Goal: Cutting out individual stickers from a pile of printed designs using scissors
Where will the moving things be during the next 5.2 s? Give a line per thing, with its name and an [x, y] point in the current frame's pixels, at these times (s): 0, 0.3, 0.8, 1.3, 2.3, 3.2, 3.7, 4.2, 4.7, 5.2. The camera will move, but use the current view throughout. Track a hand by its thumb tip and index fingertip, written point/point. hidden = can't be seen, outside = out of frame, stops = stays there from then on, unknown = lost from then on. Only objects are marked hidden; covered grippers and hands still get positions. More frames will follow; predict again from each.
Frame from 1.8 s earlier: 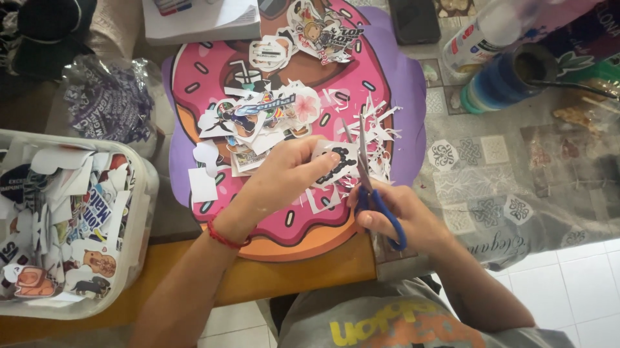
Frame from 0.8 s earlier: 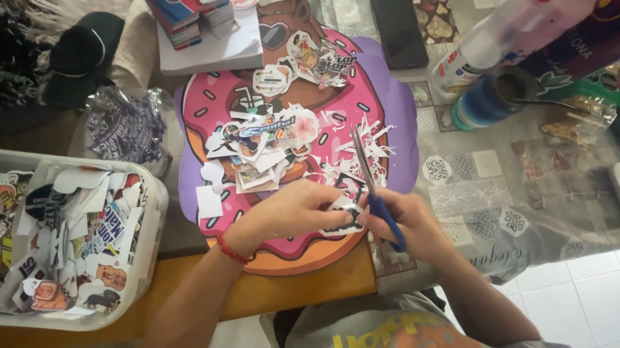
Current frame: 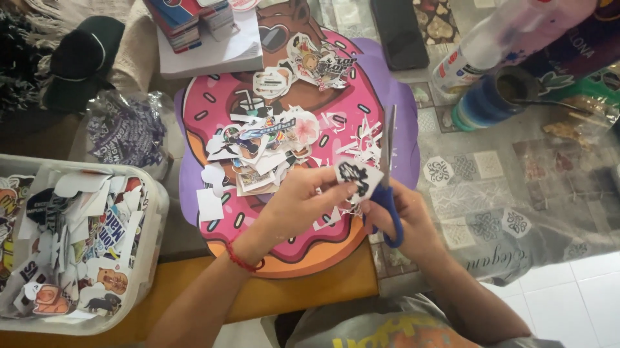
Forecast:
blue-handled scissors: [386, 180] [372, 188] [363, 195] [366, 198] [374, 202] [374, 207] [376, 112] [313, 44] [301, 86] [297, 100]
black-and-white sticker: [357, 179] [340, 163] [334, 160] [333, 160] [342, 180] [341, 196] [345, 149] [285, 64] [265, 85] [265, 85]
left hand: [354, 191]/[356, 194] [334, 174]/[336, 185] [332, 170]/[332, 183] [330, 170]/[332, 183] [332, 181]/[332, 194] [332, 198]/[334, 210] [329, 191]/[319, 201] [243, 131]/[231, 144] [250, 137]/[233, 135] [250, 145]/[236, 138]
right hand: [357, 204]/[362, 207] [356, 216]/[350, 202] [348, 224]/[345, 218] [352, 231]/[355, 227] [362, 234]/[365, 233] [366, 239]/[370, 237] [366, 145]/[372, 144] [300, 58]/[306, 62] [295, 104]/[302, 107] [294, 122]/[302, 113]

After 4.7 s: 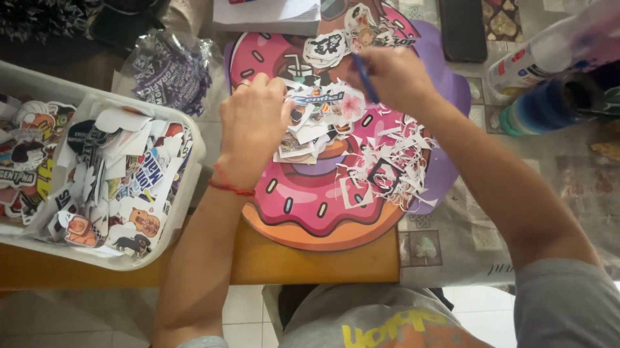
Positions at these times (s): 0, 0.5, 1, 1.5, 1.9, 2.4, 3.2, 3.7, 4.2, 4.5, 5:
blue-handled scissors: [356, 58] [347, 73] [354, 69] [385, 53] [402, 40] [407, 17] [414, 8] [319, 22] [284, 20] outside [308, 12]
long blue lettering sticker: [317, 99] [317, 99] [319, 96] [351, 93] [360, 82] [367, 35] [361, 28] stops
left hand: [293, 103]/[276, 99] [290, 112]/[278, 103] [291, 112]/[278, 97] [319, 110]/[320, 124] [316, 106]/[323, 119] [281, 85]/[279, 92] [253, 86]/[260, 71] [211, 84]/[220, 88] [224, 131]/[234, 137] [239, 121]/[246, 126] [240, 120]/[246, 124]
right hand: [345, 76]/[351, 81] [340, 95]/[348, 88] [355, 90]/[356, 96] [379, 80]/[383, 75] [388, 66]/[393, 73] [395, 36]/[394, 38] [399, 23]/[399, 25] [305, 46]/[331, 4] [313, 26]/outside [278, 28]/outside [301, 44]/[325, 11]

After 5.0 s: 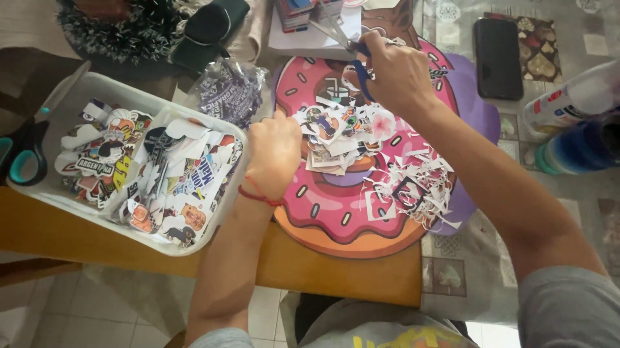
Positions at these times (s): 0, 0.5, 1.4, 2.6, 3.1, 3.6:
blue-handled scissors: [353, 47] [403, 47] [434, 53] [452, 40] [331, 51] [320, 42]
left hand: [282, 137]/[286, 140] [282, 140]/[289, 139] [275, 117]/[278, 118] [272, 124]/[278, 130] [330, 122]/[334, 111] [325, 123]/[326, 116]
right hand: [344, 74]/[368, 47] [385, 72]/[412, 50] [414, 72]/[445, 49] [436, 61]/[453, 47] [341, 61]/[340, 27] [339, 34]/[329, 20]

